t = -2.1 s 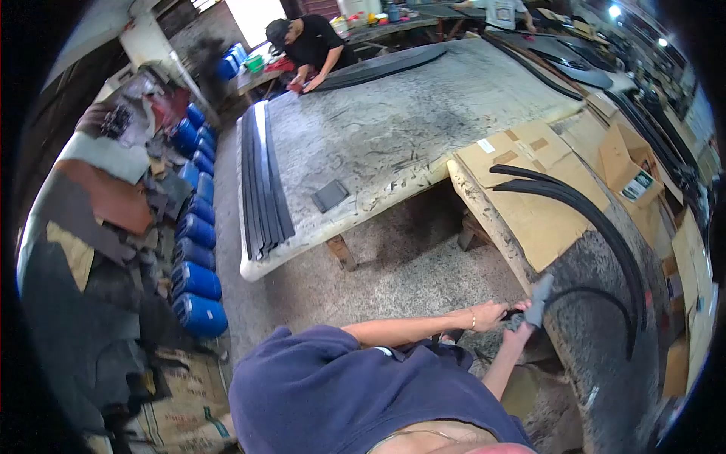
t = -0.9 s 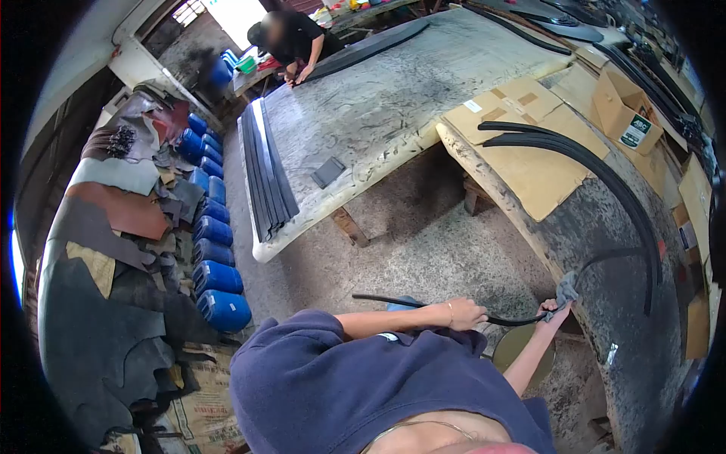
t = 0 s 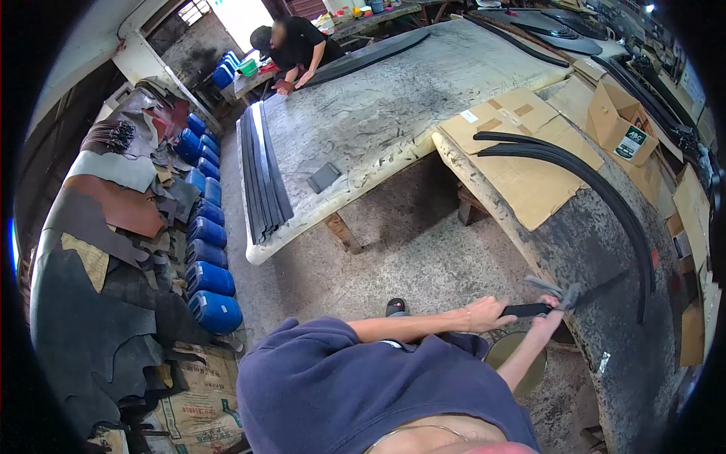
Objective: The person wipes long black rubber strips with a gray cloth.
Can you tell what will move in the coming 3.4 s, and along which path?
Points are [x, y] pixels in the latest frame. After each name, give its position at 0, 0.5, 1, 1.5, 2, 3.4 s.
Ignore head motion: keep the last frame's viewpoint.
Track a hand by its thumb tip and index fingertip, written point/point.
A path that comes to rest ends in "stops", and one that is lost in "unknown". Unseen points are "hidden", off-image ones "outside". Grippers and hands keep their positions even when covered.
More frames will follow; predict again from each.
gray cloth: [560, 294] [609, 293] [614, 276] [652, 283] [522, 284] [585, 236]
long black rubber strip: [505, 311] [507, 311] [531, 307] [507, 305] [511, 319] [513, 310]
left hand: [513, 318]/[502, 307] [519, 315]/[507, 311] [537, 316]/[527, 319] [510, 310]/[501, 312] [514, 323]/[522, 312] [517, 310]/[509, 316]
right hand: [570, 295]/[561, 298] [614, 297]/[608, 309] [630, 286]/[612, 296] [663, 296]/[654, 303] [545, 274]/[540, 275] [625, 242]/[605, 243]

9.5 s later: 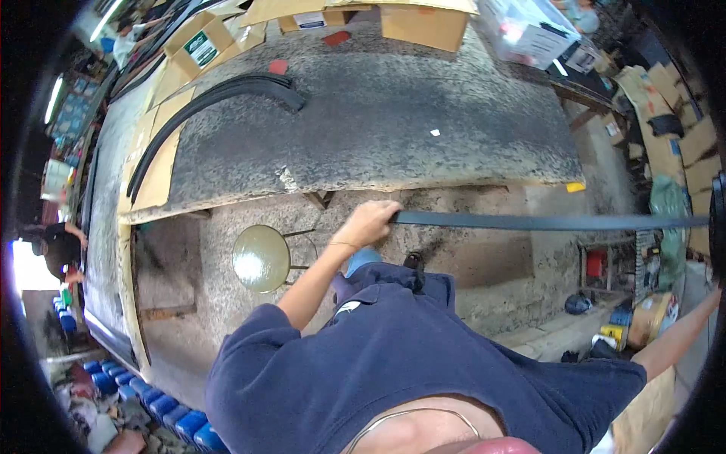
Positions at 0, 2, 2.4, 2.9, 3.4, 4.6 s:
gray cloth: hidden [547, 36] [573, 45] [446, 42] [389, 172] [289, 198]
long black rubber strip: [499, 221] [413, 61] stops
long black rubber strip: hidden hidden hidden hidden [216, 89] [230, 148]
left hand: [374, 219]/[383, 204] outside outside [153, 85]/[139, 60] [294, 105]/[288, 110] [297, 190]/[301, 193]

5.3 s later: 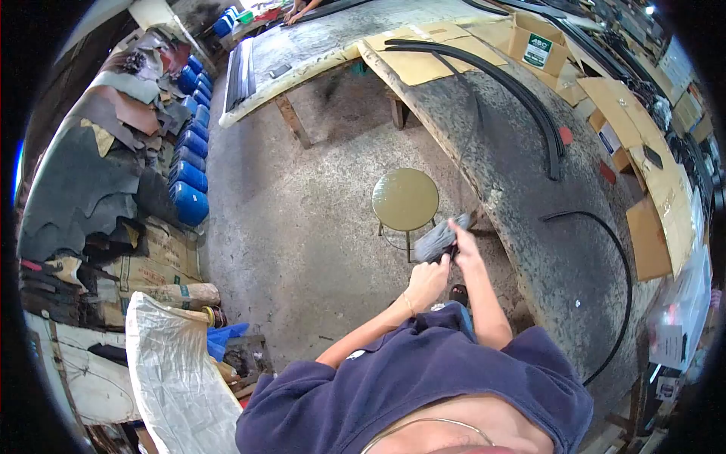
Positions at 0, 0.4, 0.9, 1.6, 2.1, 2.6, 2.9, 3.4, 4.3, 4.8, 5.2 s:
gray cloth: [439, 237] [448, 219] [442, 201] [496, 138] [520, 129] [542, 107] [497, 169] [555, 89] [487, 183] [505, 246] [511, 278]
long black rubber strip: [476, 142] [473, 182] [446, 218] [456, 214] [463, 221] [472, 223] [472, 196] [466, 227] [462, 148] [460, 145] [457, 142]
left hand: [446, 267]/[440, 265] [464, 248]/[455, 241] [465, 231]/[449, 229] [455, 235]/[440, 241] [465, 228]/[461, 243] [494, 215]/[491, 225] [490, 190]/[490, 199] [486, 219]/[484, 231] [490, 53]/[488, 51] unknown
right hand: [454, 219]/[452, 226] [461, 198]/[455, 205] [454, 180]/[448, 185] [512, 122]/[503, 123] [535, 116]/[523, 117] [570, 95]/[557, 91] [515, 156]/[498, 153] [568, 91]/[554, 84] [485, 177]/[482, 179] unknown

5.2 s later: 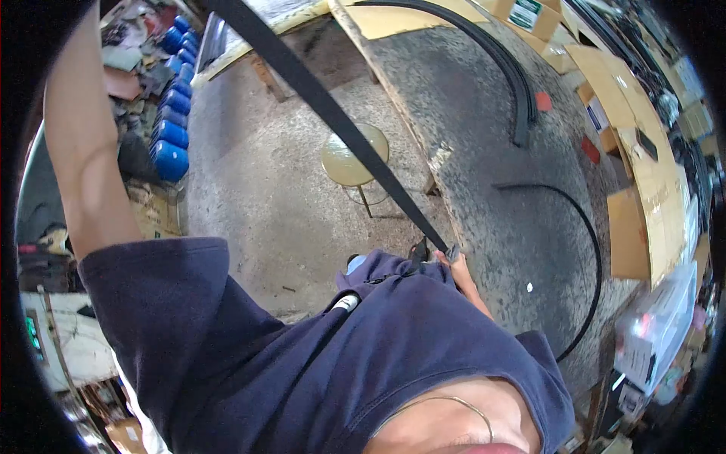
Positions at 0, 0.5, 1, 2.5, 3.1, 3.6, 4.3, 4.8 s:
gray cloth: [432, 249] [448, 278] [501, 392] [516, 439] [537, 397] [534, 361] [516, 278] [439, 184]
long black rubber strip: [589, 225] [589, 225] [589, 225] [589, 225] [620, 258] [588, 224] stops
long black rubber strip: [372, 97] [368, 94] [553, 212] [589, 260] [598, 251] [585, 226] stops
long black rubber strip: hidden hidden hidden hidden hidden [501, 46] [486, 43] [449, 99]

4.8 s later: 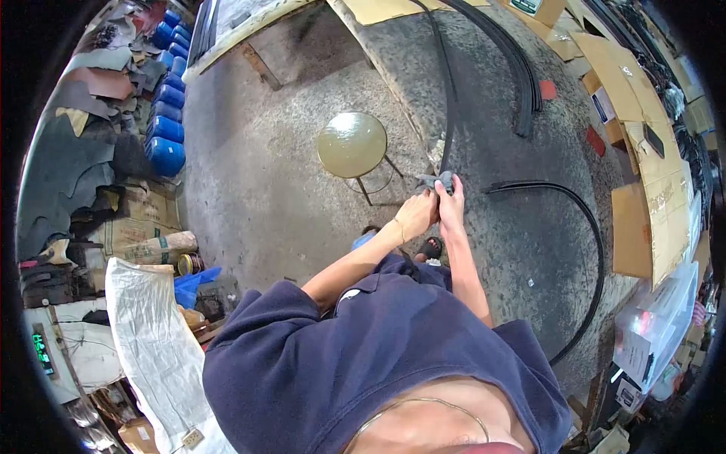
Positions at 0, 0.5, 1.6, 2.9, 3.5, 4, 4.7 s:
gray cloth: [439, 182] [397, 188] [368, 91] [431, 31] [388, 109] [424, 41] [363, 122]
long black rubber strip: [449, 91] [426, 114] [329, 139] [360, 149] [354, 130] [359, 161] [351, 148]
left hand: [436, 212]/[431, 200] [372, 232]/[368, 221] [294, 184]/[290, 185] [358, 157]/[358, 168] [356, 121]/[365, 137] [354, 167]/[359, 183] [355, 151]/[359, 165]
right hand: [438, 181]/[447, 170] [411, 178]/[399, 182] [385, 75]/[367, 78] [456, 9]/[437, 8] [414, 91]/[387, 90] [446, 13]/[432, 18] [393, 103]/[370, 105]

